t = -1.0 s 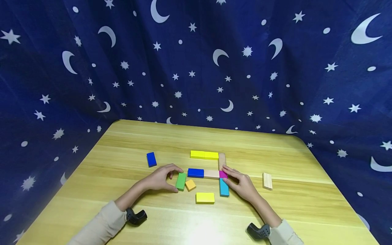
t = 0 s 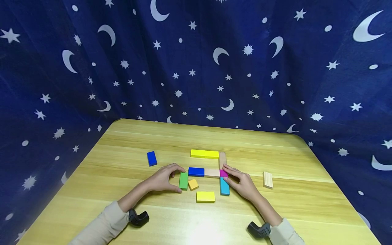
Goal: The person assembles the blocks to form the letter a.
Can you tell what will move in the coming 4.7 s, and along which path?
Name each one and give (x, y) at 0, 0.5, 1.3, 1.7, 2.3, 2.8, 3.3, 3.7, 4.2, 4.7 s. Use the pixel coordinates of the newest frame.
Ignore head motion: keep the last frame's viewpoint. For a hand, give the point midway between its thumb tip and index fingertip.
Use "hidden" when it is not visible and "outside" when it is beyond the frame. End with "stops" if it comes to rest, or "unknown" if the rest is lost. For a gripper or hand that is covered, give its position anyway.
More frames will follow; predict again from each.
blue rectangular block: (152, 159) (152, 159) (152, 159) (152, 159) (154, 160) (163, 172) (165, 178) (166, 194) (179, 200) (183, 200)
left hand: (188, 184) (187, 185) (186, 179) (166, 158) (160, 161) (170, 174) (164, 178) (165, 194) (178, 198) (183, 198)

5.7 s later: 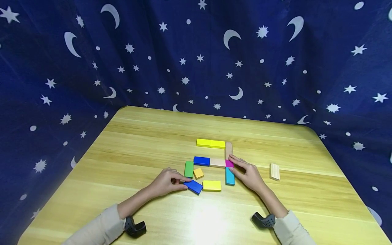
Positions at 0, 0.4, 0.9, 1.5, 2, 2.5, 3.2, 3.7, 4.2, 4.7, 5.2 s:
yellow rectangular block: (212, 186) (212, 186) (212, 186) (212, 186) (212, 186) (212, 186) (212, 186) (216, 192) (219, 192) (223, 191) (223, 191)
left hand: (193, 187) (193, 183) (192, 168) stops
right hand: (234, 165) (235, 165) (234, 165) (235, 165) (235, 165) (234, 165) (216, 189) (225, 196) (230, 197) (233, 197) (233, 196)

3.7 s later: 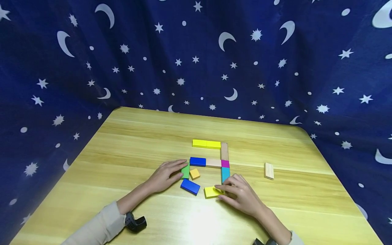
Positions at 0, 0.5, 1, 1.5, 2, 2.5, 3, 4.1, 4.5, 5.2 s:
small orange square block: (195, 174) (195, 174) (195, 174) (195, 174) (195, 174) (195, 174) (195, 173) (204, 190) stops
right hand: (221, 195) (226, 197) (229, 196) (229, 195) (228, 189) (203, 174) (200, 174) (209, 193) (210, 194) (203, 192)

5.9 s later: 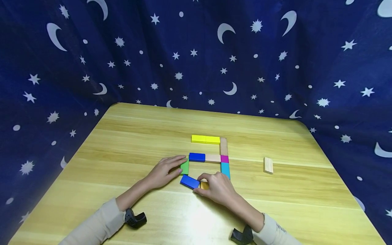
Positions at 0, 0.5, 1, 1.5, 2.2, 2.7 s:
plain wooden block: (268, 165) (268, 165) (268, 165) (269, 165) (250, 172) (241, 184)
right hand: (200, 188) (201, 187) (242, 166) (279, 166) (258, 177) (248, 189)

